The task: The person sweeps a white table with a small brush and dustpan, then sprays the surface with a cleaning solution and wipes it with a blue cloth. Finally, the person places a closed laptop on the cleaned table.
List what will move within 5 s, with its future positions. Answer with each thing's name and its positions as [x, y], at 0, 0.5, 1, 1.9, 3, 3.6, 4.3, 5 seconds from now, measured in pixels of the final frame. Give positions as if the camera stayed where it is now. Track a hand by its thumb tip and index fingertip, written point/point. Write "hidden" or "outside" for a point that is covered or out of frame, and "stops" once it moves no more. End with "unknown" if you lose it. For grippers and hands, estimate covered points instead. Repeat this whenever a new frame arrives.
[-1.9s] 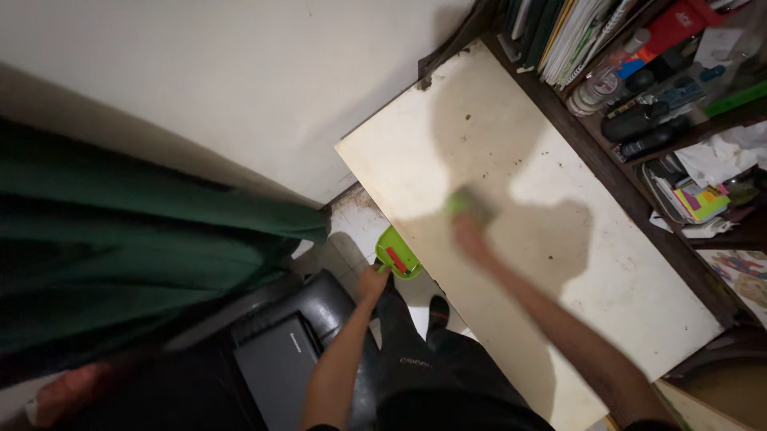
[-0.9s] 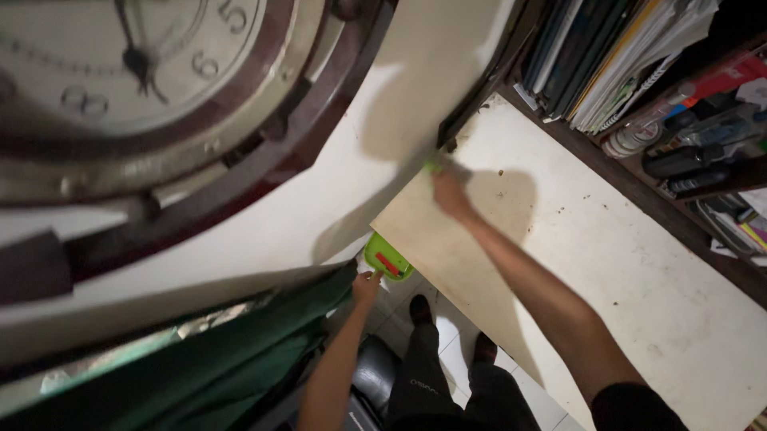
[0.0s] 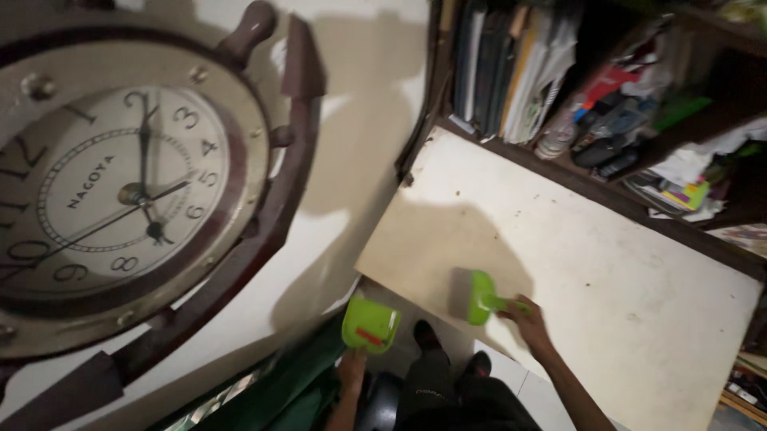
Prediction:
green dustpan: [369, 324] [404, 324] [423, 254] [479, 245] [556, 324] [532, 312] [508, 293] [419, 267]
small green hand brush: [478, 297] [567, 328] [506, 175] [652, 340] [736, 320] [692, 415] outside [582, 234]
small red plastic strip: [369, 336] [403, 338] [418, 266] [473, 258] [549, 337] [526, 326] [501, 305] [413, 280]
left hand: [365, 341]/[361, 353] [393, 353]/[387, 356] [409, 276]/[404, 286] [463, 266]/[456, 277] [539, 346]/[528, 353] [517, 337]/[509, 346] [489, 313]/[478, 324] [402, 292]/[400, 301]
right hand: [509, 304]/[503, 303] [603, 344]/[606, 339] [519, 177]/[520, 171] [654, 351]/[657, 343] [727, 335]/[733, 322] outside outside [587, 253]/[585, 238]

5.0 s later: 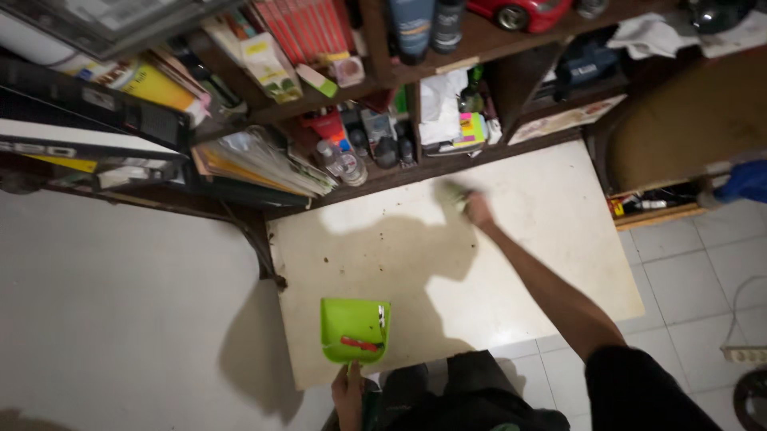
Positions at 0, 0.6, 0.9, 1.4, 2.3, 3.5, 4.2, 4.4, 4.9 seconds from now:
green dustpan: [355, 329] [328, 352] [310, 385] [325, 412] outside [539, 294] outside outside outside
small green hand brush: [453, 195] [401, 213] [371, 216] [303, 243] [369, 358] [642, 311] outside outside outside
small red plastic strip: [358, 344] [331, 367] [313, 398] [328, 425] outside [534, 310] outside outside outside
left hand: [355, 364]/[362, 368] [326, 385]/[335, 395] [311, 419]/outside outside outside [522, 324]/[515, 335] outside/[753, 314] outside outside
right hand: [467, 207]/[458, 196] [406, 228]/[393, 228] [374, 229]/[365, 227] [317, 259]/[305, 258] [385, 368]/[378, 362] [658, 335]/[646, 321] outside outside outside

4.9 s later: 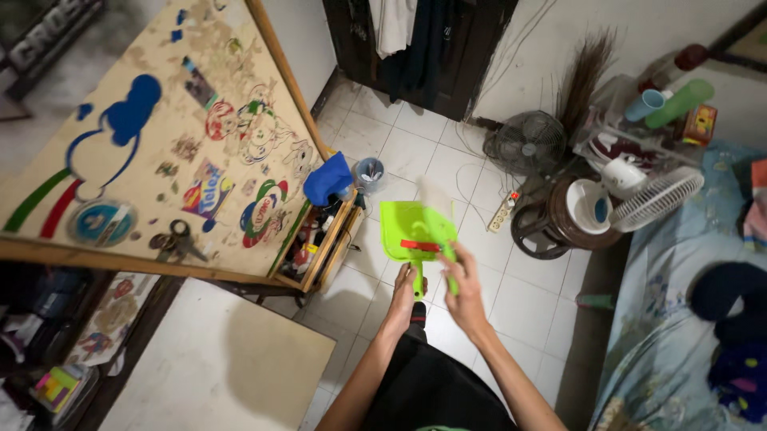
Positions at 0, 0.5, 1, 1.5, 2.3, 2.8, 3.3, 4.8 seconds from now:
green dustpan: [410, 231] [423, 171] [410, 156] [391, 143] [394, 136] [397, 114] [420, 47] [458, 47]
small green hand brush: [439, 223] [531, 113] [496, 80] [459, 79] [441, 89] [431, 63] [426, 35] [458, 54]
small red plastic strip: [419, 245] [423, 194] [416, 179] [396, 166] hidden hidden hidden hidden
left hand: [414, 267]/[423, 266] [428, 215]/[427, 209] [425, 190]/[425, 189] [402, 175]/[399, 175] [394, 167]/[393, 165] [409, 150]/[419, 148] [427, 106]/[435, 99] [472, 109]/[459, 108]
right hand: [447, 274]/[438, 253] [562, 148]/[552, 143] [526, 114]/[519, 112] [487, 100]/[482, 99] [471, 106]/[467, 106] [455, 91]/[452, 85] [461, 102]/[444, 87] [461, 96]/[451, 106]

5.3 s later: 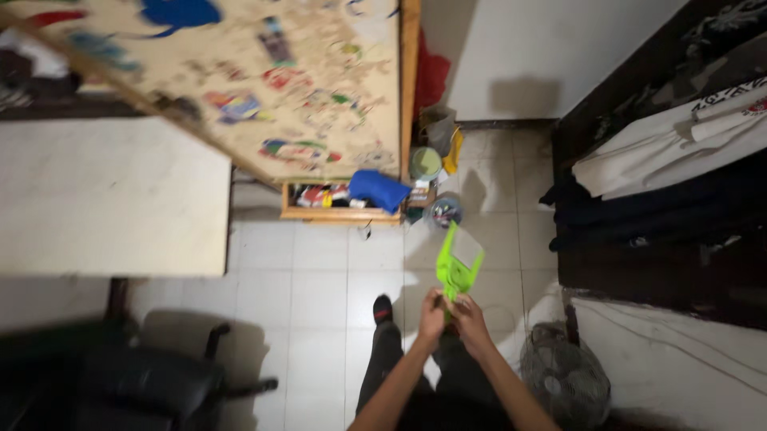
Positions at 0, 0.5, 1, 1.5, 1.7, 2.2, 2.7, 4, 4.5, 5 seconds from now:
green dustpan: [459, 260] [473, 236] [466, 225] [448, 211] stops
small green hand brush: [459, 263] [473, 239] [466, 226] [450, 215] stops
blue cloth: [379, 190] [379, 190] [379, 190] [379, 190] [379, 190] [387, 199] [369, 180] [278, 267] [240, 355] outside
clear spray bottle: hidden hidden hidden hidden hidden hidden hidden [379, 214] [313, 317] [226, 378]
left hand: [446, 297]/[448, 296] [439, 273]/[438, 270] [443, 246]/[438, 239] [434, 253]/[427, 243] [414, 271]/[411, 261] [361, 286]/[365, 283] [352, 205]/[353, 204] [291, 270]/[284, 266] [289, 330]/[296, 307] [219, 408]/[208, 378]
right hand: [449, 304]/[448, 297] [471, 260]/[471, 257] [466, 239]/[468, 239] [441, 250]/[435, 249] [418, 240]/[421, 232] [410, 203]/[419, 200] [382, 187]/[393, 178] [385, 206]/[392, 195] [276, 303]/[266, 278] [166, 356]/[160, 339]

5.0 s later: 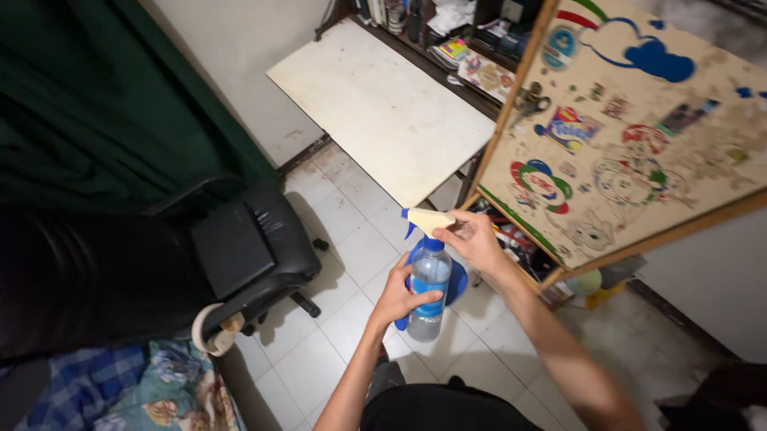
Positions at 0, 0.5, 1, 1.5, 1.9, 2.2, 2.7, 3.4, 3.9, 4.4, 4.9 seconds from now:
blue cloth: [453, 280] [337, 202] [313, 112] [335, 35] [329, 3] outside outside outside outside stops
clear spray bottle: [428, 283] [334, 220] [319, 149] [334, 75] [352, 60] [352, 51] [365, 41] [371, 49] [376, 58] [383, 46] [371, 47]
left hand: [440, 296]/[434, 272] [346, 241]/[353, 220] [327, 153]/[328, 140] [341, 90]/[351, 79] [355, 72]/[362, 63] [355, 62]/[364, 56] [367, 56]/[373, 48] [366, 55]/[380, 49] [374, 59]/[382, 57] [380, 58]/[378, 49] [367, 61]/[378, 56]
right hand: [434, 235]/[433, 223] [349, 187]/[330, 157] [347, 90]/[341, 82] [342, 32]/[340, 28] [361, 37]/[373, 27] [363, 29]/[387, 17] [377, 32]/[401, 14] [383, 43]/[389, 31] [389, 52]/[399, 45] [395, 28]/[401, 31] [391, 25]/[403, 13]

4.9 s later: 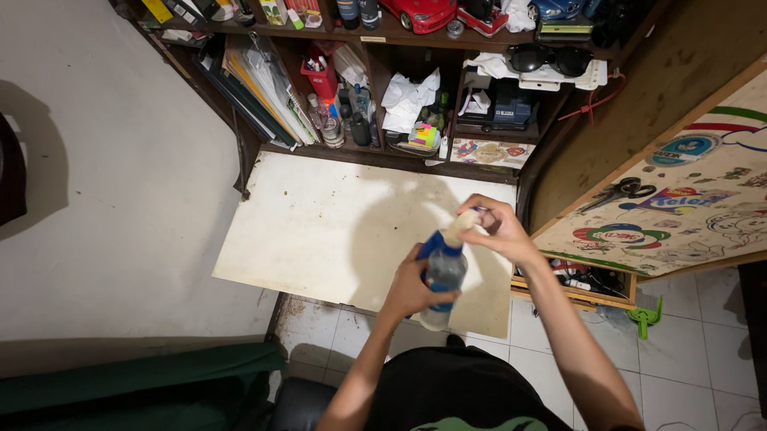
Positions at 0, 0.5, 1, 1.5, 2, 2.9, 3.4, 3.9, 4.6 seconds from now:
blue cloth: [428, 250] [461, 272] [426, 248] [422, 242] [422, 249] [369, 297] [369, 252] [344, 258] [331, 276]
clear spray bottle: [445, 272] [437, 283] [440, 274] [440, 265] [450, 261] [462, 258] [411, 291] [397, 319] [375, 321]
left hand: [458, 295]/[448, 267] [450, 296]/[446, 269] [454, 294]/[444, 267] [455, 283]/[440, 265] [468, 283]/[440, 266] [365, 287]/[365, 282] [376, 272]/[374, 259] [354, 281]/[352, 274] [348, 321]/[342, 314]
right hand: [457, 237]/[454, 210] [475, 252]/[454, 198] [452, 235]/[454, 224] [445, 241]/[442, 232] [434, 245]/[430, 226] [442, 249]/[446, 245] [390, 286]/[382, 269] [372, 296]/[370, 294] [353, 315]/[342, 307]

